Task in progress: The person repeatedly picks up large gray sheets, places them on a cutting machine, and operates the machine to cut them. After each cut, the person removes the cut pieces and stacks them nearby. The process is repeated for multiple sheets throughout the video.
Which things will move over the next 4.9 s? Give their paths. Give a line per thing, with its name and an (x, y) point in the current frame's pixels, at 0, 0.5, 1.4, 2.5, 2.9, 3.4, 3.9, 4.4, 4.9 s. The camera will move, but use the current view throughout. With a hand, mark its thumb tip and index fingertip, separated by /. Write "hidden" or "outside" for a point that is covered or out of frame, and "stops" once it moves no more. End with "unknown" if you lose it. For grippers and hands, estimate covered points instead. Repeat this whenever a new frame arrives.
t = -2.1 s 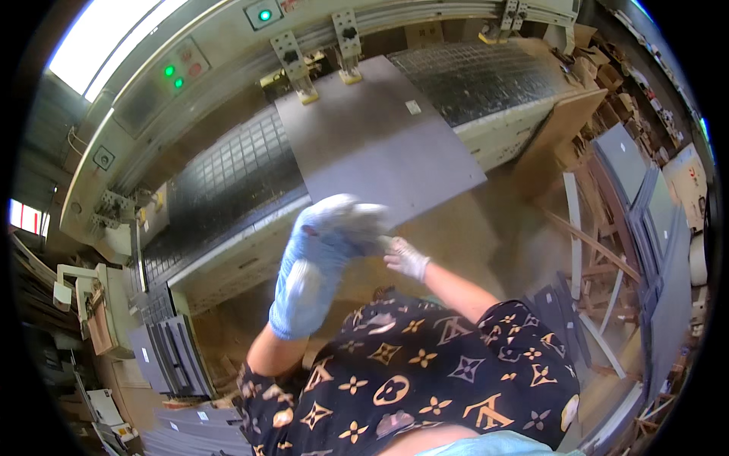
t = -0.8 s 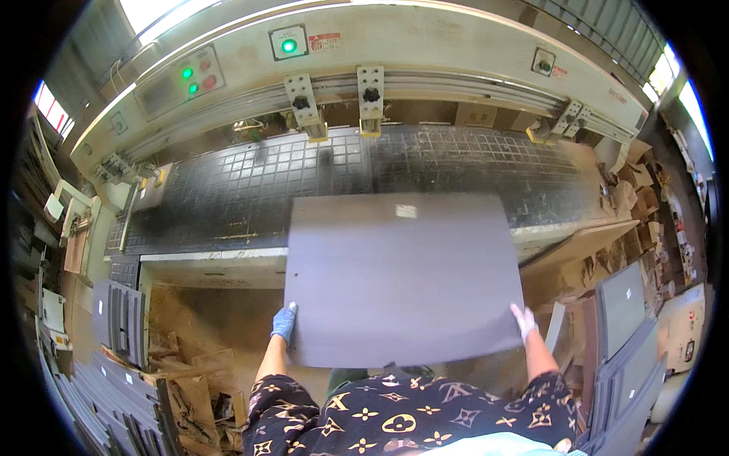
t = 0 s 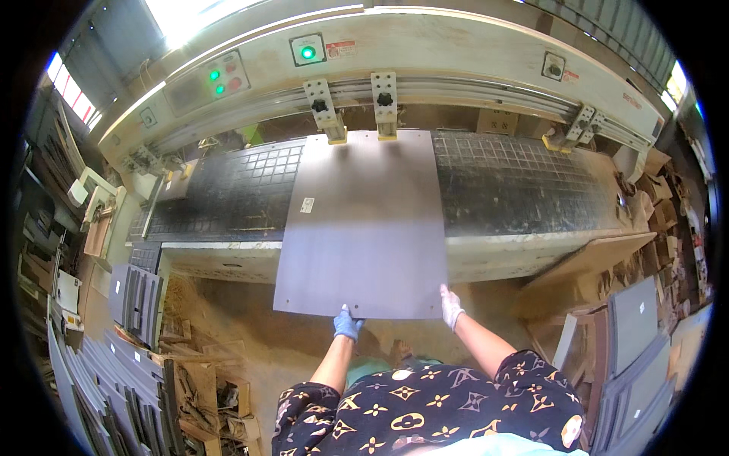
large gray panel: (364, 226) (352, 227) (226, 194) stops
notched gray square panel: (120, 293) (120, 293) (120, 293) (120, 293) (120, 293) (122, 296) (130, 292) (144, 259) (251, 223)
notched gray square panel: hidden hidden hidden hidden hidden (134, 303) (145, 295) (168, 259) (270, 230)
left hand: (344, 305)/(349, 304) (347, 307)/(353, 310) (279, 384)/(282, 385) (148, 331)/(139, 334) (141, 322)/(132, 324) (146, 313)/(138, 327) (150, 313)/(147, 329) (161, 286)/(155, 287) (142, 313)/(130, 324)
right hand: (441, 284)/(440, 291) (445, 267)/(453, 268) (319, 67)/(329, 67) (235, 284)/(233, 279) (209, 249)/(209, 248) (146, 272)/(151, 262) (146, 260)/(150, 255) (187, 231)/(190, 235) (278, 217)/(286, 220)

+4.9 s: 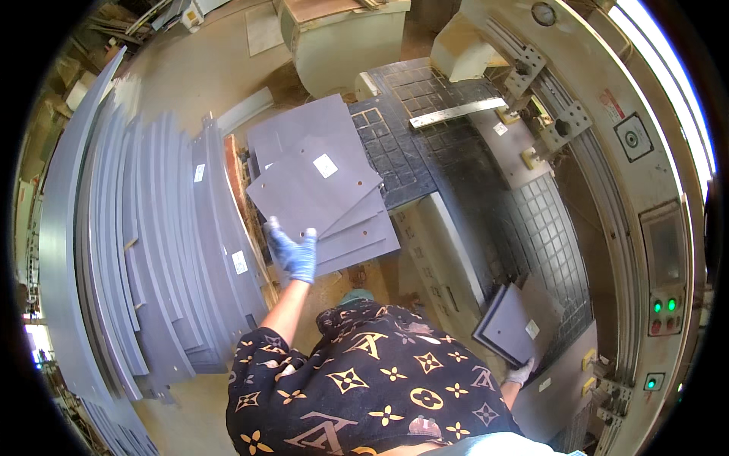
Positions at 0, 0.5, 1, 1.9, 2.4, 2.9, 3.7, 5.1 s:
notched gray square panel: (521, 323) (528, 214) stops
notched gray square panel: (513, 328) hidden hidden hidden hidden hidden hidden (536, 296)
notched gray square panel: (313, 186) (311, 189) (332, 227) (373, 234) (408, 201) (432, 205) (472, 171) (523, 145)
small gray panel with corner holes: (510, 146) (510, 146) (510, 146) (501, 164) (466, 274) (466, 292) (497, 326) (469, 394)
left hand: (311, 231)/(271, 219) (295, 246)/(276, 241) (335, 266)/(341, 263) (367, 266)/(362, 256) (395, 225)/(394, 216) (415, 217)/(416, 220) (453, 212)/(464, 179) (526, 292)/(547, 282)
right hand: (534, 355)/(528, 348) (402, 195)/(408, 181) (390, 250)/(387, 247) (494, 211)/(503, 202) (455, 315)/(460, 315) (471, 311)/(470, 305) (492, 379)/(493, 370) (410, 414)/(415, 407)

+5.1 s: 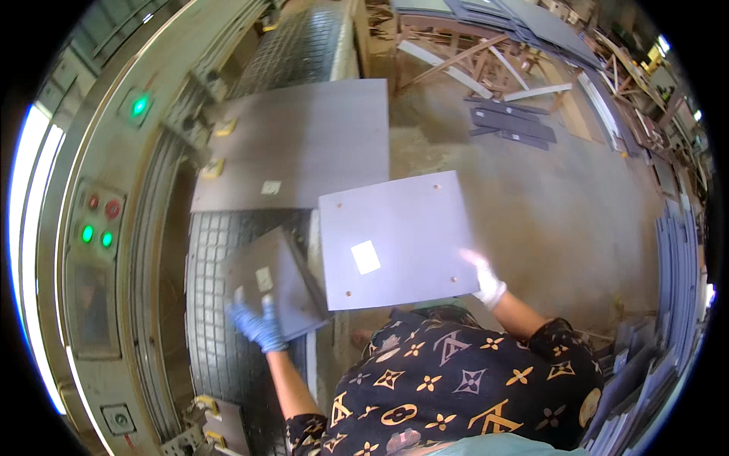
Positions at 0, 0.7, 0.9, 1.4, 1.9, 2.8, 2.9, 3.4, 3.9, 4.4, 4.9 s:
large gray panel: (296, 142) (296, 142) (296, 142) (296, 142) (296, 142) (296, 142) (296, 142) (272, 138) (445, 66) (589, 59) (585, 53)
small gray panel with corner holes: (396, 241) (437, 204) (420, 182) (376, 143) stops
left hand: (270, 297)/(240, 290) (311, 207)/(288, 194) (309, 210)/(287, 199) (348, 266)/(330, 281) (372, 266)/(358, 285) (349, 334)/(337, 350) (350, 328)/(340, 343) (325, 282)/(316, 290) (335, 184)/(344, 183) (492, 112)/(494, 115) (532, 74)/(535, 79)
right hand: (463, 253)/(451, 250) (449, 182)/(451, 186) (433, 150)/(433, 156) (416, 135)/(416, 140) (376, 163)/(376, 172) (314, 189)/(311, 198) (315, 184)/(314, 193) (325, 176)/(324, 183) (483, 119)/(477, 122) (599, 191)/(593, 186) (594, 126)/(589, 126)

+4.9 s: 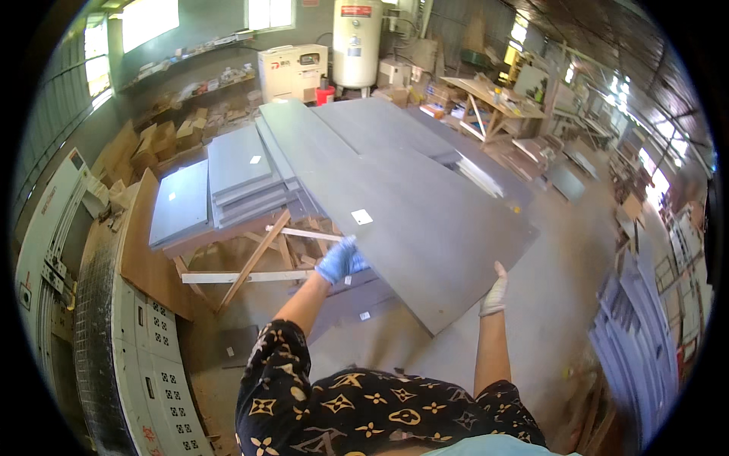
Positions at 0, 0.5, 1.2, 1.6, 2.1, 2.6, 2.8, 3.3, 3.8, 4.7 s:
large gray panel: (427, 234) (404, 133) (309, 213) stops
left hand: (358, 236)/(369, 233) (260, 417)/(248, 418) outside outside outside unknown
right hand: (500, 261)/(491, 256) (446, 160)/(438, 166) (296, 434)/(289, 429) outside unknown

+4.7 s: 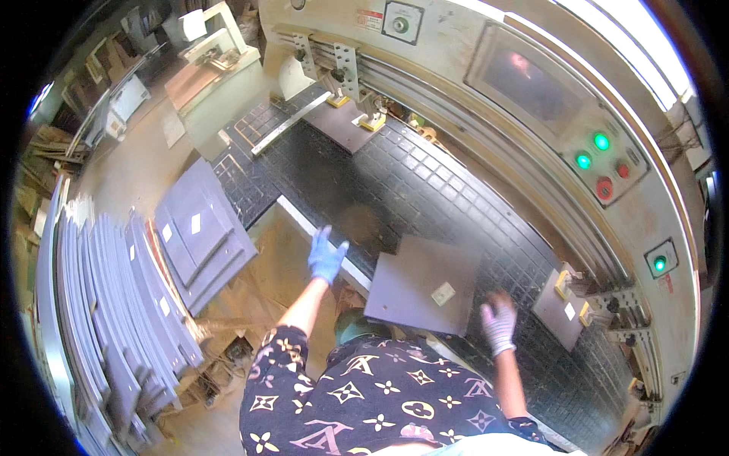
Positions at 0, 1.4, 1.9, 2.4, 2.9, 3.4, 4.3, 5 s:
notched gray square panel: (424, 285) (431, 288) (432, 290) (429, 283) (434, 277) (438, 272) (435, 278) (434, 280)
notched gray square panel: (343, 122) (325, 151) (345, 126) (354, 133) stops
left hand: (347, 246)/(327, 227) (321, 184)/(328, 168) (332, 145)/(339, 132) (406, 56)/(404, 30) (397, 281)/(411, 256) (420, 295)/(420, 266) (429, 296)/(426, 270) (514, 318)/(521, 302)
right hand: (488, 308)/(492, 295) (418, 306)/(428, 297) (418, 326)/(428, 319) (410, 307)/(421, 303) (405, 368)/(413, 369) (388, 441)/(392, 441) (442, 428)/(444, 427) (511, 407)/(512, 403)

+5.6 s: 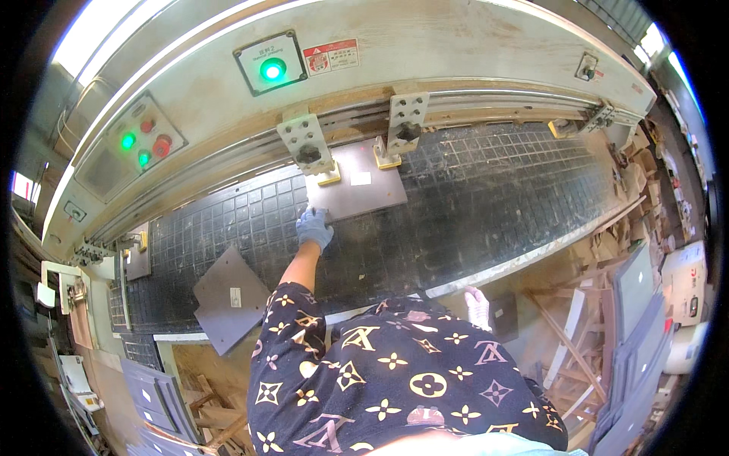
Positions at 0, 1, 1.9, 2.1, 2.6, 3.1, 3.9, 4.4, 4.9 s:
notched gray square panel: (357, 185) (398, 244) (357, 185) (356, 183) (356, 183) (356, 183) (356, 183) hidden hidden
left hand: (330, 227)/(322, 207) (373, 289)/(386, 264) (381, 214)/(380, 191) (309, 108)/(295, 87) (295, 84)/(273, 76) (288, 374)/(279, 370) (232, 419)/(225, 420) (183, 416)/(184, 424) (194, 422)/(198, 420)
right hand: (466, 293)/(465, 288) (441, 260)/(448, 247) (435, 275)/(439, 263) (438, 280)/(441, 267) (440, 277)/(440, 266) (396, 288)/(390, 279) (205, 377)/(200, 370) (158, 382)/(154, 371) (159, 375)/(158, 372)

